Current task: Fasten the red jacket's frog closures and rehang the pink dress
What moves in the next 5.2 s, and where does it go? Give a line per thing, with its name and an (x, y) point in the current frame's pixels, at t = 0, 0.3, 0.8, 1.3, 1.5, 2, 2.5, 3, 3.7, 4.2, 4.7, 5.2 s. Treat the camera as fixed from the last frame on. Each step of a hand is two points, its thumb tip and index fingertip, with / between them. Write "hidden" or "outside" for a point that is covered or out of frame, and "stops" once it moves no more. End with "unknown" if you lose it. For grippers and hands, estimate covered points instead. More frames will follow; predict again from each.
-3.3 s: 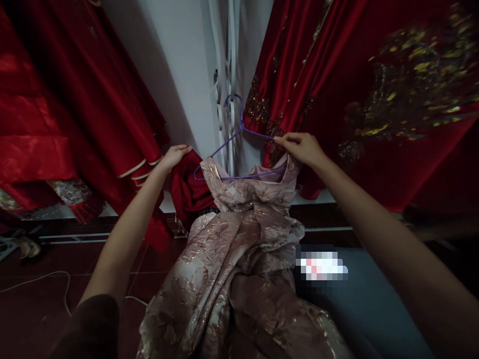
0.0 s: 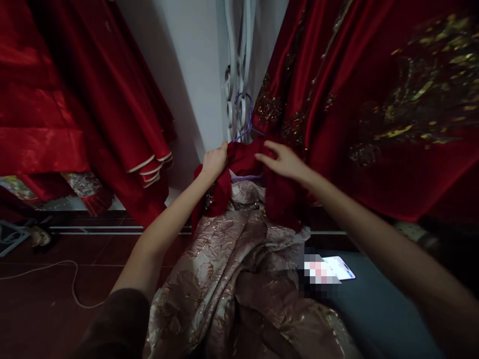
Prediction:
left hand: (223, 155)/(224, 146) (217, 157)/(217, 147) (246, 191)/(247, 181) (242, 189)/(236, 184) (243, 190)/(240, 185) (240, 189)/(240, 187) (243, 191)/(244, 187) (244, 192)/(248, 188) (249, 191)/(252, 189) (243, 204)/(245, 184) (241, 203)/(240, 189) (217, 196)/(211, 191)
right hand: (255, 158)/(260, 160) (252, 173)/(259, 167) (247, 191)/(250, 185) (250, 188)/(248, 179) (250, 188)/(245, 180) (249, 187)/(242, 179) (249, 188)/(244, 179) (249, 189)/(246, 175) (251, 188)/(248, 176) (252, 201)/(254, 172) (272, 200)/(269, 192) (259, 192)/(252, 187)

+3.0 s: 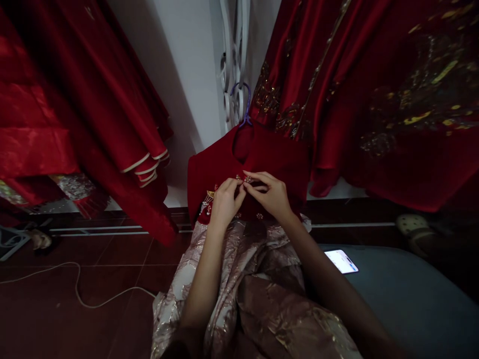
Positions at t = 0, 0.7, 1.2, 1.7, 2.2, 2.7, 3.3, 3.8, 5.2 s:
left hand: (243, 189)/(247, 185) (248, 187)/(251, 186) (242, 202)/(244, 181) (241, 200)/(239, 186) (216, 193)/(209, 188) (221, 192)/(218, 184) (218, 192)/(218, 186) (215, 204)/(221, 186) (225, 211)/(217, 206)
right hand: (248, 186)/(244, 172) (250, 185)/(247, 172) (252, 198)/(253, 168) (273, 197)/(270, 188) (259, 189)/(251, 183) (227, 192)/(225, 190) (223, 189)/(220, 186) (240, 195)/(235, 192) (249, 214)/(251, 209)

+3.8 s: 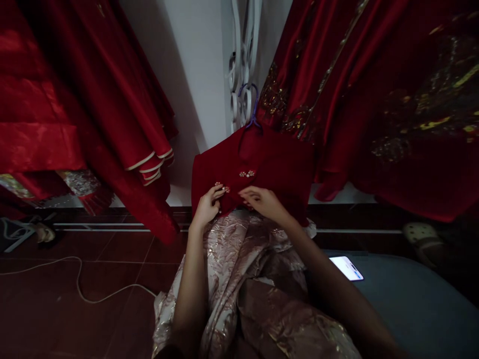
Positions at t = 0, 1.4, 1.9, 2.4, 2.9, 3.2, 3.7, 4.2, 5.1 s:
left hand: (219, 204)/(225, 187) (228, 213)/(221, 207) (230, 210)/(228, 206) (239, 209)/(237, 207) (241, 208)/(236, 208) (236, 209)/(237, 208) (241, 213)/(237, 208) (240, 213)/(235, 208) (243, 213)/(238, 211)
right hand: (244, 196)/(240, 194) (253, 217)/(255, 212) (250, 212)/(249, 207) (243, 206)/(242, 202) (243, 205)/(242, 200) (242, 206)/(242, 201) (243, 212)/(241, 202) (251, 215)/(248, 202) (245, 211)/(244, 208)

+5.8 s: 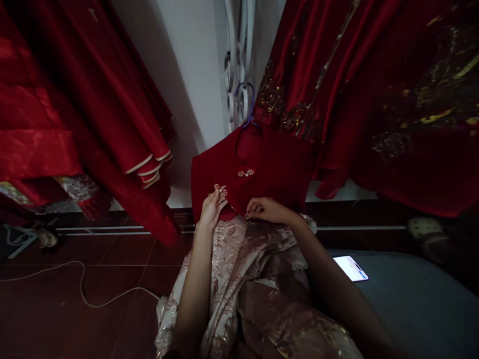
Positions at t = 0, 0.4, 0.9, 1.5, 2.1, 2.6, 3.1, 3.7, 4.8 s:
pink brocade dress: (245, 263) (245, 263) (245, 263) (245, 263) (245, 263) (245, 263) (245, 263) (250, 261) (253, 269)
red jacket with frog closures: (251, 174) (251, 173) (252, 173) (261, 175) (261, 178) (251, 152) (243, 162) (202, 212) (202, 212)
left hand: (220, 191)/(225, 187) (222, 191)/(226, 188) (229, 190)/(235, 187) (253, 176)/(251, 174) (247, 171)/(250, 165) (203, 166)/(200, 150) (194, 167)/(197, 170) (207, 155)/(212, 149) (266, 188)/(261, 187)
right hand: (249, 216)/(248, 214) (249, 216)/(248, 214) (257, 220)/(254, 217) (286, 212)/(279, 210) (253, 156)/(246, 147) (273, 150)/(283, 151) unknown

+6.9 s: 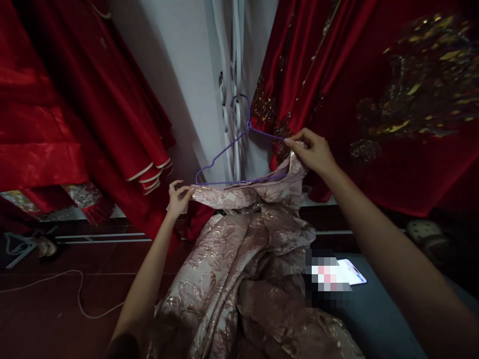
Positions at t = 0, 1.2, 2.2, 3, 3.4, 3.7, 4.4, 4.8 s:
red jacket with frog closures: (195, 219) (195, 219) (212, 184) (204, 189) (210, 180) (211, 180) (238, 158) (244, 161)
purple wire hanger: (248, 150) (245, 149) (245, 146) (242, 151) (247, 142) (246, 133) (234, 127) (237, 128)
left hand: (192, 191)/(191, 191) (192, 166)/(202, 171) (242, 124)/(240, 130) (227, 150)/(225, 153) (232, 151)/(225, 157) (231, 150)/(224, 155) (215, 159)/(217, 153) (218, 162)/(217, 153)
right hand: (286, 142)/(290, 145) (282, 146)/(286, 149) (280, 150)/(284, 153) (244, 166)/(240, 172) (241, 167)/(238, 171) (239, 166)/(233, 172) (306, 148)/(300, 145) (325, 161)/(323, 155)

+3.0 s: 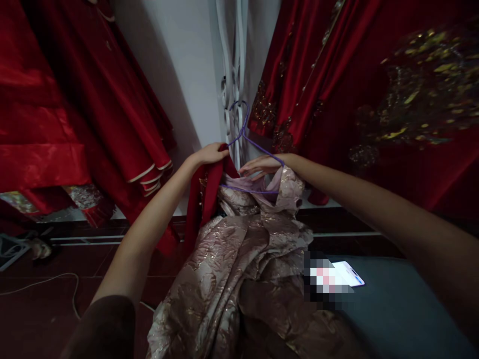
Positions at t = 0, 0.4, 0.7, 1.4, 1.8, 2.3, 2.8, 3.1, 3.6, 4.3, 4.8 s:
red jacket with frog closures: (208, 191) (216, 182) (216, 180) (241, 161) (246, 163) (248, 164) (255, 161) (251, 162) (250, 161) (238, 174) (239, 175)
purple wire hanger: (246, 155) (253, 146) (252, 137) (239, 131) (243, 133) stops
left hand: (229, 153)/(227, 156) (235, 154)/(227, 159) (233, 152)/(226, 157) (217, 161)/(219, 155) (220, 165)/(219, 156) (221, 164)/(219, 159) (222, 164)/(219, 160) (221, 164)/(218, 160) (213, 162)/(213, 156) (232, 178)/(228, 172) (242, 184)/(239, 177)
right hand: (246, 169)/(241, 174) (243, 169)/(239, 173) (241, 169)/(235, 175) (306, 151)/(300, 149) (325, 165)/(323, 159) (327, 181)/(324, 172) (333, 186)/(323, 176) (308, 194)/(299, 183) (311, 186)/(312, 178) (235, 178)/(238, 176) (253, 187)/(249, 179)

